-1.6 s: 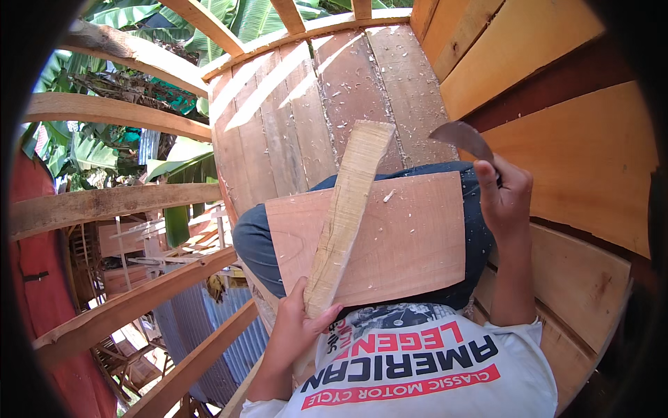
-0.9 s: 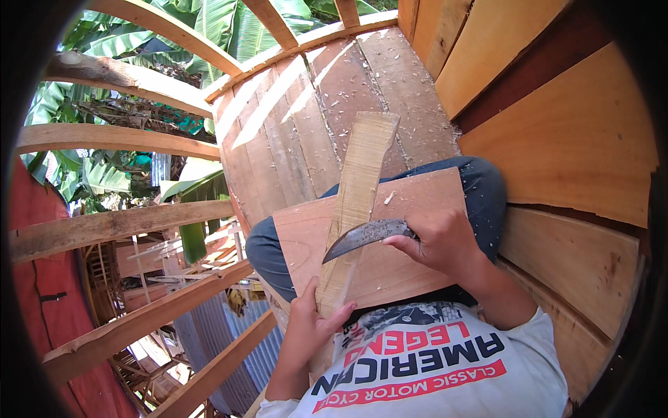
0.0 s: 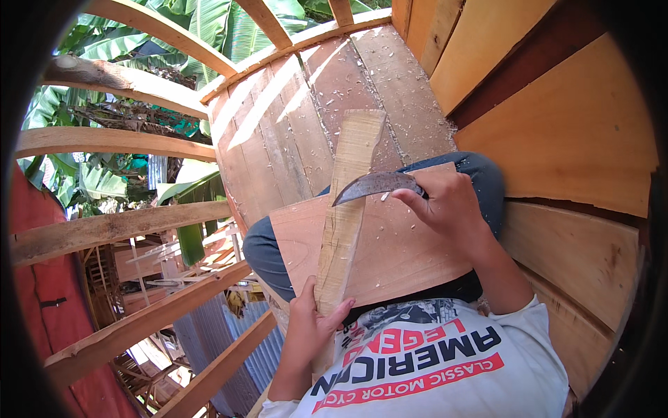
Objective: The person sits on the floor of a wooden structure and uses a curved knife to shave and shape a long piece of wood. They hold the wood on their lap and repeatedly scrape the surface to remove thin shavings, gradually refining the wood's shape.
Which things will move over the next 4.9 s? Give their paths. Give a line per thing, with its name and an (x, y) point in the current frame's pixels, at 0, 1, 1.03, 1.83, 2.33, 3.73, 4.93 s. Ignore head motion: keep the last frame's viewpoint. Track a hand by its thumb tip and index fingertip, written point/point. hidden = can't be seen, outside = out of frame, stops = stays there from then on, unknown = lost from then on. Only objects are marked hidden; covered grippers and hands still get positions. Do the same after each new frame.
long pale piece of wood: (348, 209) (357, 210) (357, 209) (368, 207) (374, 204) (393, 206) (379, 217)
curved knife: (388, 183) (393, 181) (393, 178) (405, 169) (412, 168) (407, 217) (404, 201)
left hand: (352, 302)/(330, 283) (353, 303)/(329, 287) (354, 302)/(330, 286) (364, 302)/(339, 282) (365, 301)/(343, 282) (368, 302)/(353, 278) (365, 309)/(353, 277)
right hand: (392, 197)/(423, 195) (392, 204)/(419, 200) (392, 208)/(419, 204) (406, 195)/(434, 193) (411, 191)/(436, 190) (415, 214)/(436, 206) (407, 216)/(426, 214)

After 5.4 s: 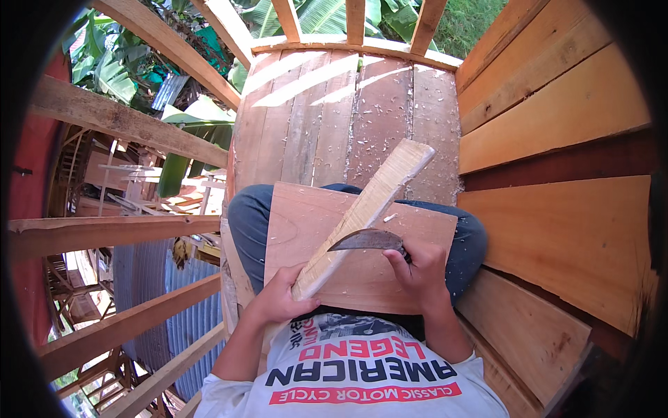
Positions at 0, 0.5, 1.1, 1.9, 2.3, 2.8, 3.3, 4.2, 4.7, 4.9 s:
long pale piece of wood: (362, 217) (376, 226) (373, 225) (365, 212) (365, 220) (364, 220) (369, 219) (365, 219) (367, 217) (363, 203)
curved knife: (380, 240) (437, 209) (406, 227) (450, 218) (402, 211) (361, 249) (381, 235) (362, 246) (374, 235) (381, 215)
right hand: (380, 252)/(404, 256) (421, 226)/(439, 239) (397, 235)/(432, 236) (447, 226)/(458, 245) (397, 219)/(430, 223) (367, 250)/(393, 253) (380, 244)/(408, 247) (366, 256)/(386, 255) (374, 243)/(392, 248) (381, 236)/(400, 244)

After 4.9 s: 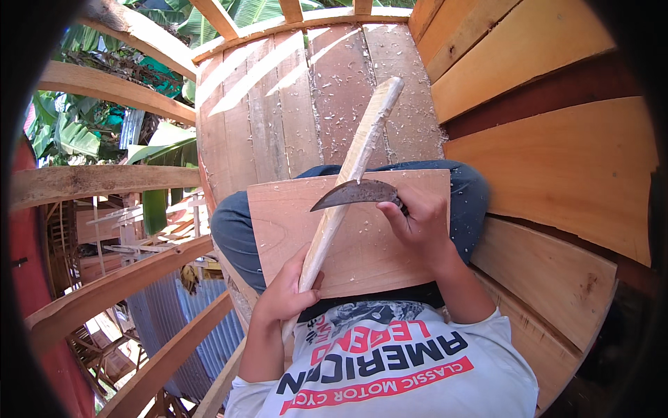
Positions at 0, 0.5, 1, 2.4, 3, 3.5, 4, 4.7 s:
long pale piece of wood: (347, 183) (354, 184) (349, 182) (353, 180) (357, 185) (351, 177) (369, 172) (372, 187)
curved knife: (368, 191) (372, 196) (363, 228) (386, 165) (436, 135) (386, 185) (384, 206) (438, 136)
left hand: (325, 297)/(321, 265) (323, 297)/(324, 265) (318, 295)/(329, 263) (323, 288)/(325, 262) (324, 289)/(321, 263) (333, 284)/(336, 246) (333, 276)/(315, 238) (335, 293)/(313, 257)
right hand: (374, 214)/(397, 216) (387, 232)/(393, 234) (394, 246)/(394, 240) (413, 197)/(408, 198) (436, 191)/(428, 192) (388, 232)/(395, 229) (388, 212)/(418, 209) (425, 161)/(458, 173)

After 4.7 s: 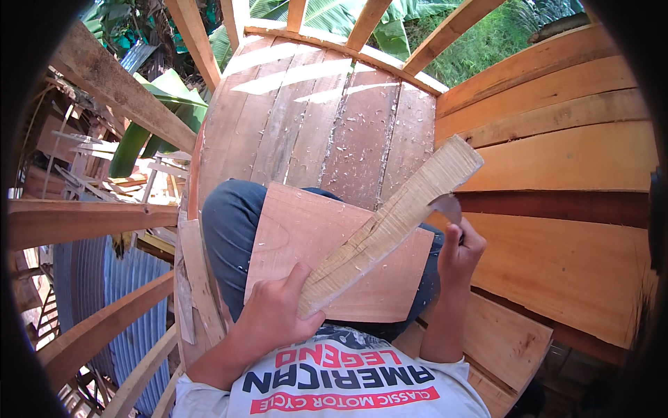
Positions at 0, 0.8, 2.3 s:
long pale piece of wood: (386, 228) (368, 228) (346, 228)
curved knife: (449, 207) (402, 230) (357, 251)
left hand: (321, 310)/(309, 270) (310, 310)/(298, 277) (308, 320)/(293, 290)
right hand: (437, 223)/(449, 239) (398, 239)/(424, 244) (385, 235)/(403, 241)

